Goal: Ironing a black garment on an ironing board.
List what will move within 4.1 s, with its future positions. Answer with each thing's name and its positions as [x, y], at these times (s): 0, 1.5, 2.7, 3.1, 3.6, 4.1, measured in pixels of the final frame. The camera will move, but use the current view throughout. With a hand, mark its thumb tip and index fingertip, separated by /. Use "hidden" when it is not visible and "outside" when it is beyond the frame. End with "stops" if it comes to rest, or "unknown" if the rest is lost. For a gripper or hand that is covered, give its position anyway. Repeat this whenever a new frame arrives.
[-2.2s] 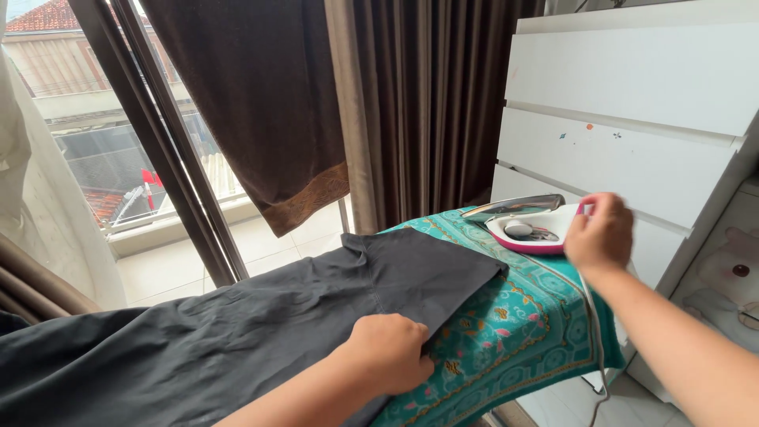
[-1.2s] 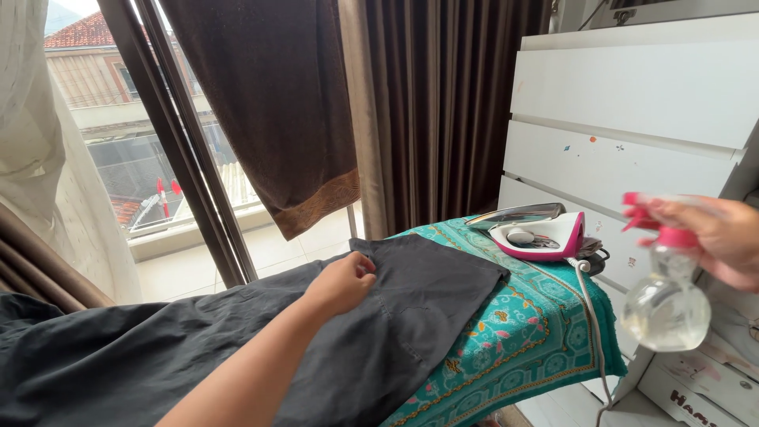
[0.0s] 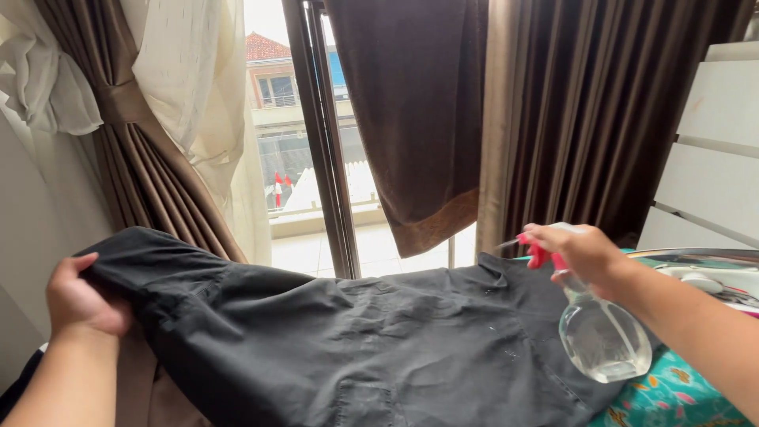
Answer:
black garment: [356, 344] [368, 351] [485, 337] [485, 337] [485, 337] [370, 335]
clear spray bottle with pink trigger: [593, 318] [549, 350] outside outside outside outside
left hand: [93, 252]/[116, 239] [148, 252]/[84, 240] [532, 278]/[532, 257] [536, 287]/[536, 268] [527, 308]/[528, 298] [571, 378]/[540, 302]
right hand: [532, 226]/[525, 245] [495, 247]/[486, 264] outside outside [671, 364]/[676, 397] [570, 300]/[565, 306]

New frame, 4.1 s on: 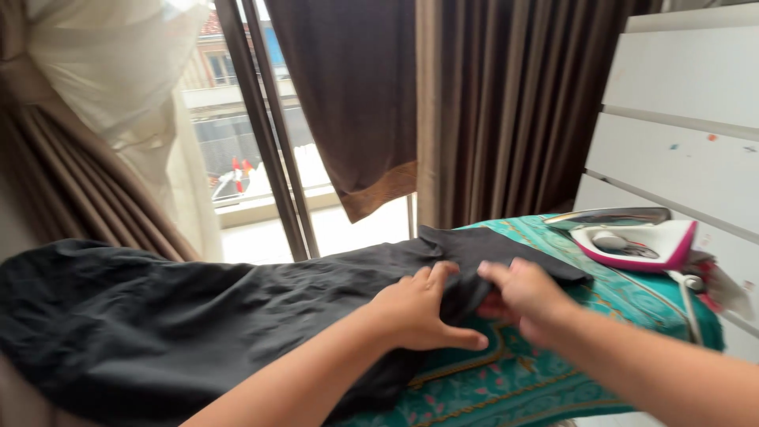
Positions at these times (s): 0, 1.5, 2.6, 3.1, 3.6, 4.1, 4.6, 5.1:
black garment: [279, 320] [348, 218] [327, 218] [345, 190] [400, 302] [383, 291] [387, 285] [415, 242]
left hand: [472, 343]/[451, 270] [276, 184]/[287, 199] [201, 232]/[212, 216] [229, 179]/[251, 159] [369, 353]/[367, 354] [269, 281]/[261, 291] [262, 262]/[264, 266] [256, 237]/[271, 238]
right hand: [483, 266]/[480, 272] [428, 104]/[426, 82] [436, 166]/[430, 164] [456, 122]/[442, 113] [536, 234]/[517, 243] [403, 397]/[388, 349] [381, 266]/[369, 262] [464, 216]/[470, 193]

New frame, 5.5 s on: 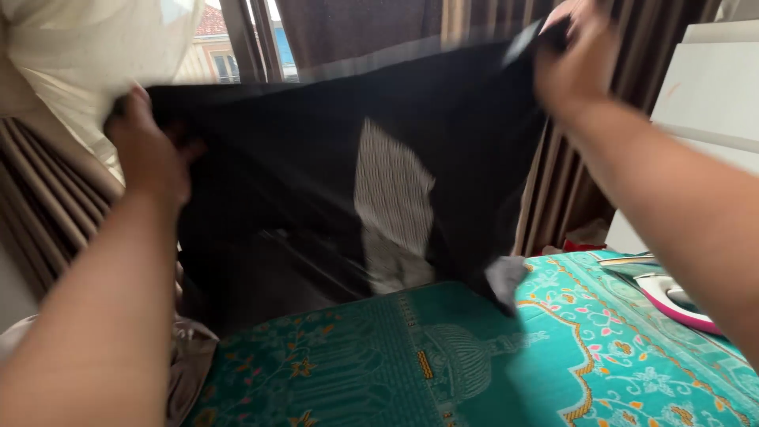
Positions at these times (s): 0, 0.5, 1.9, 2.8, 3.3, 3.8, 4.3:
black garment: [344, 178] [330, 292] [303, 381] [315, 349] [294, 336] [282, 343] [246, 363]
left hand: [137, 95]/[153, 97] [74, 280]/[105, 275] [406, 407]/[400, 371] [253, 415]/[264, 401] [336, 383]/[350, 365] [334, 395]/[342, 369] [363, 319]/[342, 309]
right hand: [544, 44]/[552, 43] [531, 201]/[519, 199] [580, 347]/[555, 330] [430, 272]/[457, 277] [441, 238]/[453, 247] [415, 414]/[390, 393] [459, 320]/[454, 313]

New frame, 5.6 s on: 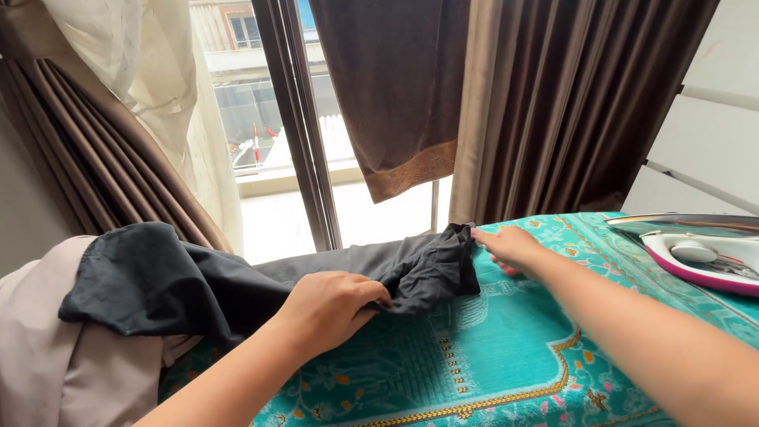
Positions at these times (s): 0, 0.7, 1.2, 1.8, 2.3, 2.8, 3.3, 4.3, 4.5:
black garment: [279, 279] [272, 288] [257, 288] [309, 217] [347, 286] [348, 283] [348, 302] [360, 310] [354, 305]
left hand: [377, 319]/[379, 304] [387, 305]/[407, 292] [379, 256]/[393, 241] [415, 154]/[407, 155] [391, 351]/[407, 330] [395, 332]/[417, 316] [467, 358]/[486, 360] [480, 404]/[475, 389] [475, 389]/[463, 353]
right hand: [475, 234]/[487, 254] [456, 239]/[472, 255] [411, 240]/[406, 216] [500, 109]/[520, 138] [537, 291]/[574, 320] [579, 284]/[581, 293] [579, 293]/[576, 292] [592, 333]/[580, 340] [590, 339]/[582, 347]

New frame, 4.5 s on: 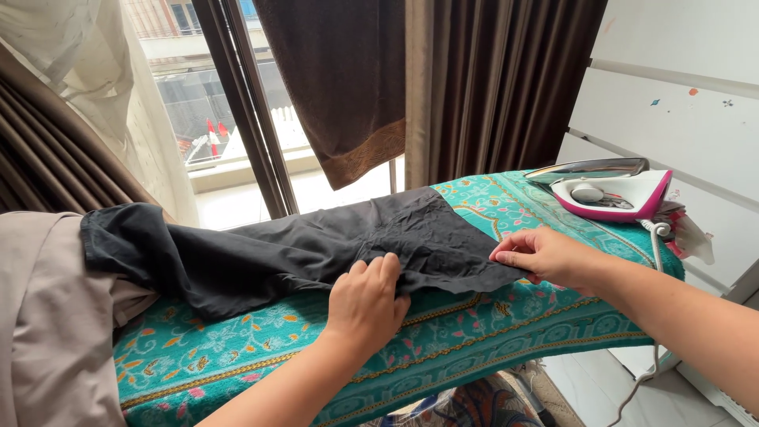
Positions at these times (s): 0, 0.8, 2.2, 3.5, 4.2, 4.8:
black garment: [302, 251] [306, 254] [309, 243] [374, 254] [392, 222] [350, 244]
left hand: [406, 305]/[393, 276] [362, 317]/[366, 290] [302, 277]/[304, 276] [407, 192]/[432, 186] [409, 166]/[411, 159] [375, 213]/[371, 209]
right hand: [497, 258]/[494, 267] [478, 275]/[497, 269] [386, 297]/[383, 286] [477, 243]/[487, 233] [491, 224]/[499, 230] [576, 216]/[584, 203]

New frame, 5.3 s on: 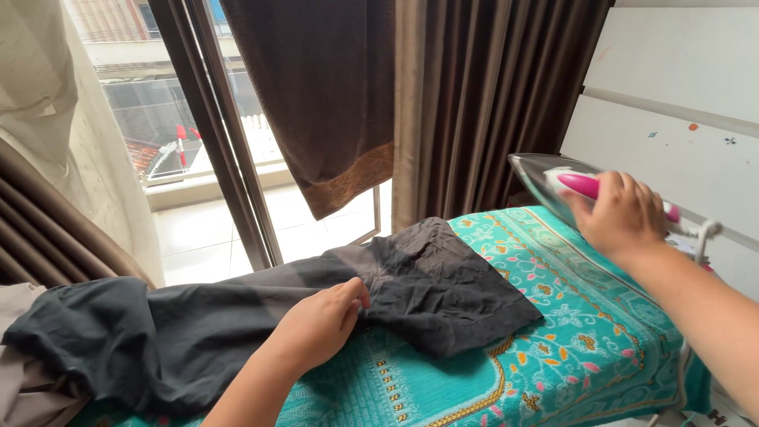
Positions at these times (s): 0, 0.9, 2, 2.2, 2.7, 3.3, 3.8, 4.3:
black garment: [279, 302] [254, 303] [255, 295] [250, 292] stops
pink and white iron: [587, 202] [464, 326] [427, 301] [432, 317] [467, 274] [451, 267] [472, 248] [463, 252]
left hand: [358, 315]/[357, 305] [316, 328]/[327, 312] [300, 331]/[298, 319] [299, 330]/[295, 318] [299, 333]/[299, 322] stops
right hand: [581, 191]/[597, 190] [447, 322]/[471, 293] [400, 299]/[436, 278] [408, 306]/[445, 285] [430, 257]/[473, 244] [419, 249]/[459, 239] [435, 231]/[475, 223] [429, 239]/[468, 228]

